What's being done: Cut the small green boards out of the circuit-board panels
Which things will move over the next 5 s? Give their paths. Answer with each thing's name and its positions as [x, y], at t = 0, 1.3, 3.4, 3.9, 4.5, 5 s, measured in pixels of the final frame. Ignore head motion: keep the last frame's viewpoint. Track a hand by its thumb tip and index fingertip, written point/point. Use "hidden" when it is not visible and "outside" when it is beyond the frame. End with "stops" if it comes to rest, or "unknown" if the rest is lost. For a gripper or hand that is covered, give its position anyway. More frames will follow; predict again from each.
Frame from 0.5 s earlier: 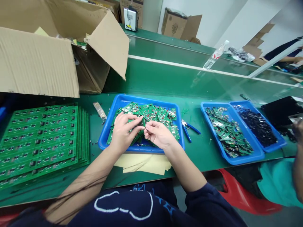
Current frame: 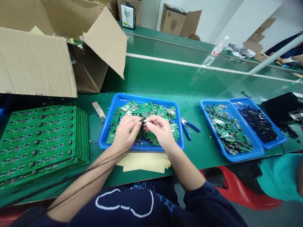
small green circuit board: [143, 124] [240, 129] hidden hidden hidden hidden
black adhesive sheet with yellow backing: hidden hidden hidden hidden [38, 122] [142, 188]
left hand: [139, 123]/[144, 125] [156, 148]/[155, 147] outside unknown
right hand: [149, 124]/[148, 122] [238, 128]/[254, 122] unknown

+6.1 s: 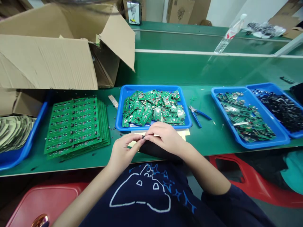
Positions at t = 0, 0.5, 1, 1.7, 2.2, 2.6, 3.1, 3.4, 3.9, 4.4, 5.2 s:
black adhesive sheet with yellow backing: [159, 149] [159, 148] [159, 150] [143, 146] [155, 144] [153, 138] stops
thin black tape strip: hidden hidden hidden [239, 127] [238, 120] [222, 115] [198, 111] [188, 110] [170, 108] [153, 107] [156, 111]
small green circuit board: hidden hidden hidden hidden hidden hidden [131, 114] [133, 114] [142, 112] [148, 116] [150, 118]
left hand: [144, 141]/[145, 141] [144, 139]/[143, 139] [143, 141]/[145, 142] [122, 141]/[123, 140] [141, 149]/[143, 141] [137, 130]/[135, 127] [133, 114]/[133, 112] [133, 109]/[130, 107] [147, 104]/[147, 101] [150, 109]/[151, 109] [150, 111]/[154, 111]
right hand: [145, 137]/[145, 140] [146, 136]/[146, 138] [145, 135]/[147, 140] [251, 130]/[246, 127] [244, 123]/[240, 118] [226, 114]/[217, 116] [211, 105]/[206, 102] [158, 143]/[159, 146] [157, 133]/[156, 136] [155, 110]/[149, 104] [156, 110]/[152, 113]

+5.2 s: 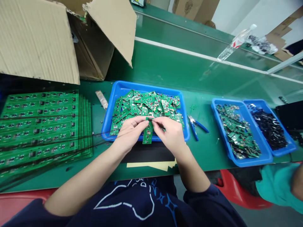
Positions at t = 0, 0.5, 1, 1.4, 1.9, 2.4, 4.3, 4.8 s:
thin black tape strip: [156, 124] [157, 124] [156, 121] [153, 124] [162, 111] [164, 112] [123, 145] [143, 124]
small green circuit board: [148, 131] [148, 131] [149, 127] [151, 125] [155, 123] [153, 126] hidden [151, 137]
left hand: [149, 122]/[154, 122] [149, 122]/[153, 124] [150, 122]/[150, 128] [150, 122]/[151, 129] [153, 125]/[159, 121] [156, 133]/[153, 123] [144, 160]/[141, 158] [157, 147]/[157, 135]
right hand: [156, 123]/[151, 125] [155, 123]/[151, 124] [159, 121]/[154, 121] [164, 122]/[160, 113] [160, 121]/[159, 122] [160, 131]/[158, 125] [166, 130]/[167, 123] [157, 144]/[155, 136]

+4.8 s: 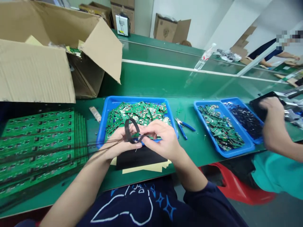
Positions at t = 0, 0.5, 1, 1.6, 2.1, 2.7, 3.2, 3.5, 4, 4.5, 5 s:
thin black tape strip: [130, 127] [145, 116] [141, 119] [135, 123] hidden hidden hidden hidden hidden hidden hidden
small green circuit board: [138, 137] [139, 124] [132, 124] [132, 123] [138, 126] [138, 125] [140, 126] [140, 130] [141, 134] [144, 127] [144, 128]
left hand: [144, 145]/[144, 136] [140, 129]/[136, 121] [133, 127]/[132, 117] [133, 126]/[131, 119] [141, 132]/[139, 125] [140, 129]/[137, 121] [141, 131]/[140, 124] [142, 133]/[141, 127] [144, 138]/[142, 138] [141, 133]/[143, 125] [140, 133]/[142, 126]
right hand: [142, 141]/[140, 136] [145, 125]/[145, 128] [168, 122]/[165, 120] [138, 129]/[135, 122] [140, 128]/[141, 124] [142, 130]/[144, 131] [142, 128]/[145, 131] [143, 125]/[144, 127] [150, 126]/[143, 121] [150, 127]/[149, 126] [149, 129]/[148, 131]

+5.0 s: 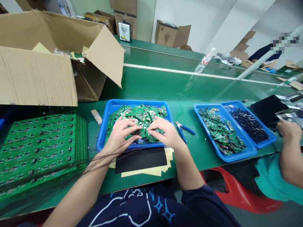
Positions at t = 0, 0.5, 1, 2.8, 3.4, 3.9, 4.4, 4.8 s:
thin black tape strip: hidden hidden [136, 119] hidden hidden hidden [146, 132] [147, 135]
small green circuit board: [144, 131] [141, 130] [138, 129] [210, 123] hidden hidden hidden hidden
small green circuit board: hidden hidden hidden hidden hidden hidden [135, 124] [133, 135]
left hand: [140, 136]/[142, 129] [138, 132]/[140, 127] [135, 131]/[137, 124] unknown
right hand: [148, 133]/[147, 135] [151, 132]/[146, 127] [141, 131]/[141, 129] [212, 122]/[212, 122] [237, 112]/[237, 109] [152, 121]/[154, 119] [143, 129]/[142, 131] [145, 128]/[146, 120]

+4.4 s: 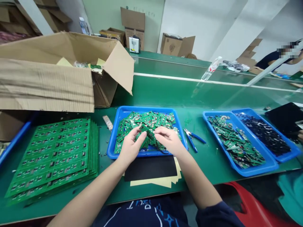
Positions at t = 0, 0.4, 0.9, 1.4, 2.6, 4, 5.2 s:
thin black tape strip: [157, 139] [158, 142] [158, 147] [158, 140] [150, 137] [150, 138] [155, 136]
small green circuit board: [146, 131] [144, 141] [145, 147] [145, 147] [144, 146] [145, 149] [149, 150]
left hand: [146, 134]/[145, 130] [146, 134]/[144, 139] [150, 140]/[151, 145] [151, 141]/[148, 146] [147, 138]/[150, 139] [149, 141]/[149, 147] [152, 140]/[152, 151]
right hand: [155, 135]/[153, 137] [156, 134]/[156, 127] [154, 141]/[156, 135] [155, 143]/[152, 134] [153, 140]/[147, 134] [152, 141]/[146, 139] [159, 136]/[156, 132]

